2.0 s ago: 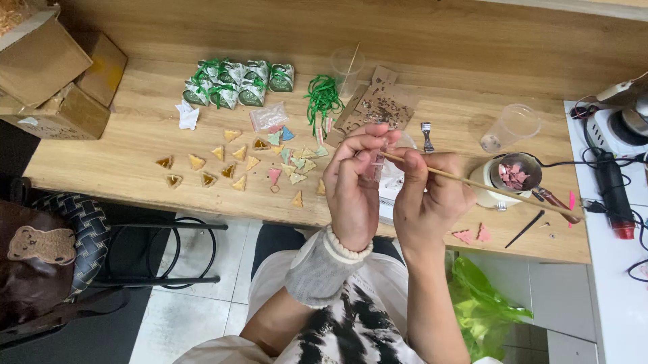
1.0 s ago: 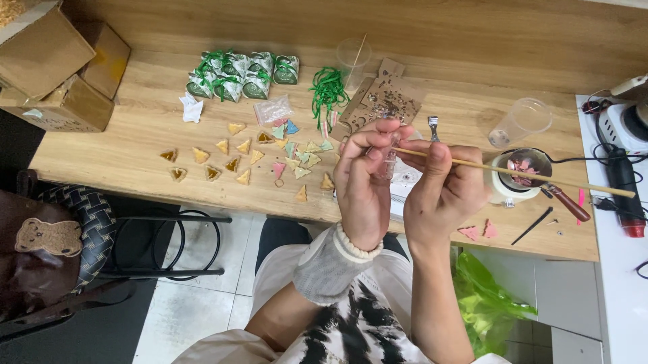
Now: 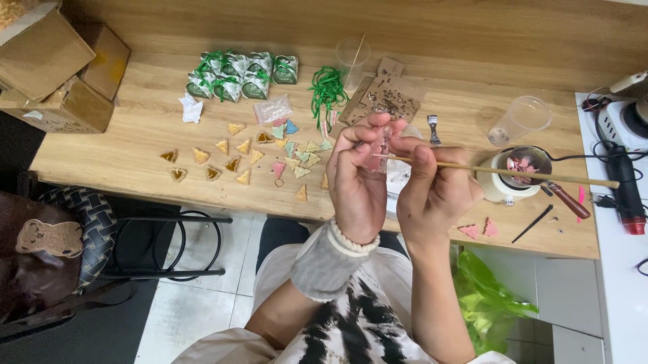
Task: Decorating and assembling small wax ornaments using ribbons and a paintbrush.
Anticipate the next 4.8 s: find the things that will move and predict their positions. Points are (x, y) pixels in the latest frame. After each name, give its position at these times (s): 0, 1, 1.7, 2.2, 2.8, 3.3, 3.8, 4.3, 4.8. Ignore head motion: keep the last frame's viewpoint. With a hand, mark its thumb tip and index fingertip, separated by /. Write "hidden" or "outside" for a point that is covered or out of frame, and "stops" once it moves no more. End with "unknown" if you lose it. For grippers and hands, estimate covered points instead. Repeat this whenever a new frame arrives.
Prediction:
long wooden stick: (499, 170) (504, 175) (504, 178) (489, 172) (479, 167) (464, 151) (486, 173) (448, 195) (453, 171)
pink tree-shaped wax ornament: (377, 154) (373, 151) (372, 151) (366, 148) (369, 150) (358, 139) (347, 147) (348, 156) (346, 159)
clear tree-shaped mold: (380, 152) (377, 150) (375, 150) (370, 147) (371, 150) (360, 139) (350, 148) (351, 158) (349, 159)
left hand: (366, 149)/(371, 139) (361, 147)/(366, 135) (360, 146)/(365, 135) (355, 142)/(365, 118) (353, 131)/(383, 122) (340, 124)/(362, 116) (313, 125)/(343, 130) (324, 129)/(344, 139) (326, 131)/(342, 144)
right hand: (423, 144)/(422, 155) (424, 150)/(420, 159) (422, 154)/(420, 157) (414, 149)/(409, 158) (413, 142)/(411, 152) (400, 142)/(402, 141) (404, 157)/(406, 149) (380, 156)/(382, 153) (375, 154)/(377, 161)

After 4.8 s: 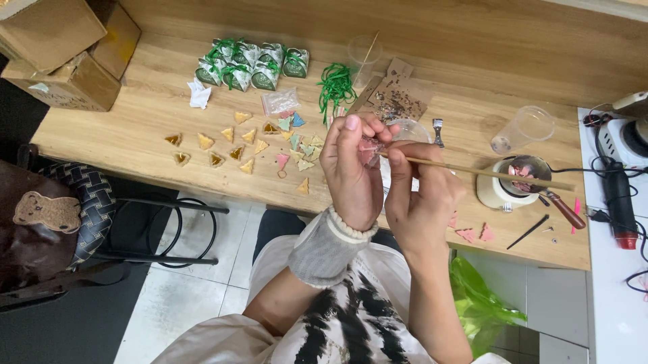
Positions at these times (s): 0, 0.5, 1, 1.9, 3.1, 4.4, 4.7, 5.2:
long wooden stick: (476, 171) (503, 169) (492, 175) (473, 170) (489, 160) (497, 160) (478, 160) (481, 180)
left hand: (351, 122)/(365, 137) (344, 120)/(363, 134) (344, 122)/(363, 137) (341, 119)/(360, 133) (353, 111)/(368, 133) (359, 111)/(371, 135) (358, 111)/(368, 134) (364, 112)/(375, 137)
right hand: (398, 149)/(399, 156) (407, 149)/(405, 159) (394, 152)/(396, 158) (387, 154)/(392, 157) (389, 156)/(394, 155) (391, 151)/(398, 150) (387, 155)/(391, 152) (391, 148)/(399, 145)

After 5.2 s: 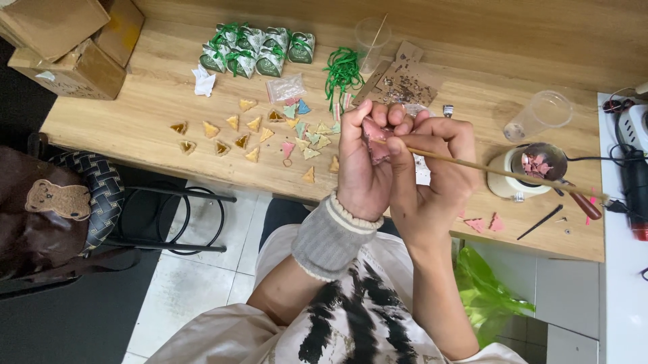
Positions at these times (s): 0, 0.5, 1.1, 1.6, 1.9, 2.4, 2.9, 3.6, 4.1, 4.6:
long wooden stick: (488, 170) (488, 175) (498, 171) (499, 160) (500, 157) (498, 163) (515, 161) (571, 144) (436, 169) (423, 180)
pink tree-shaped wax ornament: (376, 139) (378, 140) (382, 140) (379, 138) (379, 136) (377, 136) (377, 135) (391, 116) (418, 135) (424, 128)
clear tree-shaped mold: (377, 142) (379, 143) (383, 143) (379, 141) (378, 139) (377, 139) (377, 137) (391, 117) (408, 122) (424, 128)
left hand: (365, 100)/(376, 126) (368, 101)/(378, 128) (369, 101)/(381, 128) (366, 96)/(376, 123) (364, 94)/(374, 122) (364, 93)/(374, 120) (360, 91)/(370, 118) (369, 86)/(387, 102) (420, 136)/(432, 125) (435, 138)/(434, 116)
right hand: (393, 137)/(401, 134) (395, 138)/(404, 133) (398, 136)/(406, 138) (395, 139)/(401, 137) (399, 139)/(405, 136) (397, 140)/(404, 135) (409, 141)/(414, 140) (524, 131)/(515, 132) (433, 184)/(438, 194) (481, 140)/(480, 141)

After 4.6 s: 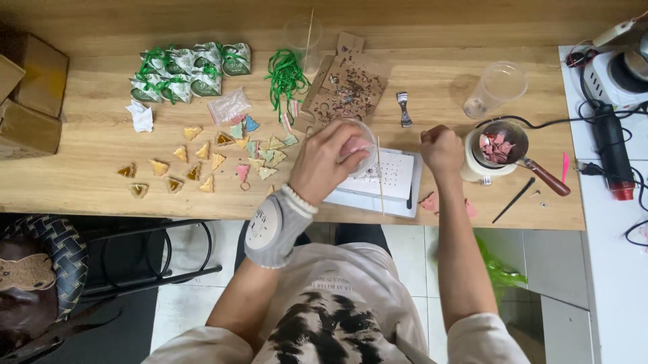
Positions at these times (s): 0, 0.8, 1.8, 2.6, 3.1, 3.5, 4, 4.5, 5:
pink tree-shaped wax ornament: (353, 148) (345, 150) (345, 154) (343, 153) (341, 156) (342, 157) (340, 149) (320, 141) (354, 165)
clear tree-shaped mold: (353, 148) (345, 150) (345, 154) (343, 153) (343, 155) (342, 157) (340, 149) (320, 141) (352, 165)
small metal scraper: (404, 109) (423, 83) (407, 149) (408, 149) (374, 151) (402, 149) (434, 129) (393, 175) hidden
left hand: (366, 155)/(360, 134) (351, 163)/(341, 121) (354, 164)/(336, 113) (352, 167)/(333, 119) (351, 167)/(331, 118) (349, 171)/(328, 124) (348, 160)/(328, 124) (298, 134)/(320, 131) (346, 153)/(352, 145)
right hand: (429, 132)/(429, 133) (438, 105)/(437, 109) (430, 142)/(435, 156) (431, 143)/(435, 155) (403, 145)/(407, 156) (427, 158)/(423, 171) (451, 151)/(445, 159) (405, 187)/(405, 200) (365, 165)/(362, 154)

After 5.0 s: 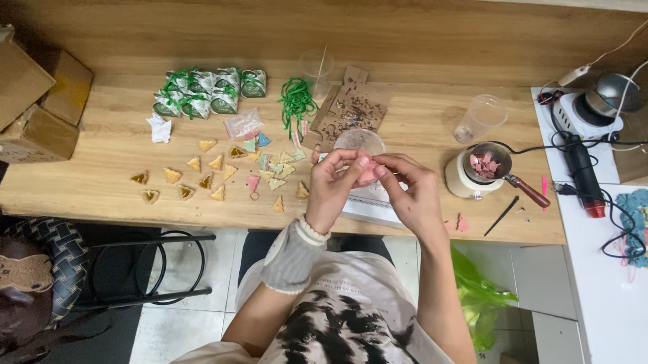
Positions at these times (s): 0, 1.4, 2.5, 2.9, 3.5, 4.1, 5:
pink tree-shaped wax ornament: (368, 171) (361, 157) (369, 151) (395, 151) (395, 155) (396, 154) (314, 166)
clear tree-shaped mold: (366, 171) (356, 157) (360, 155) (248, 184) (257, 208) stops
left hand: (361, 159)/(366, 154) (348, 151)/(349, 154) (348, 152)/(364, 147) (236, 175)/(242, 170) (250, 204)/(241, 207) (361, 124)/(392, 134) (289, 160)/(316, 156)
right hand: (378, 170)/(375, 161) (372, 161)/(371, 155) (382, 148)/(383, 147) (405, 145)/(406, 148) (407, 151)/(408, 152) (410, 149)/(410, 149) (463, 197)/(465, 198)

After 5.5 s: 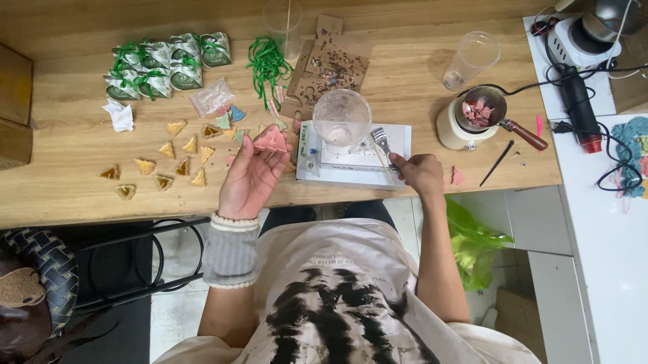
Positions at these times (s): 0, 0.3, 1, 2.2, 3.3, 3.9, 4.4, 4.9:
pink tree-shaped wax ornament: (271, 141) (275, 139) (285, 136) (337, 118) stops
small metal scraper: (385, 148) (394, 148) (398, 142) (381, 110) stops
left hand: (243, 139)/(273, 129) (248, 138)/(277, 127) (258, 137)/(285, 118) (342, 141)/(342, 102) (341, 135)/(344, 101) (335, 130)/(343, 100) (324, 114)/(341, 98) (328, 113)/(345, 97)
right hand: (392, 157)/(403, 177) (408, 152)/(413, 165) (397, 141)/(399, 136) (375, 106)/(373, 108) (377, 100)/(374, 99) (383, 99)/(382, 99) (384, 101)/(382, 101) (380, 103)/(377, 104)

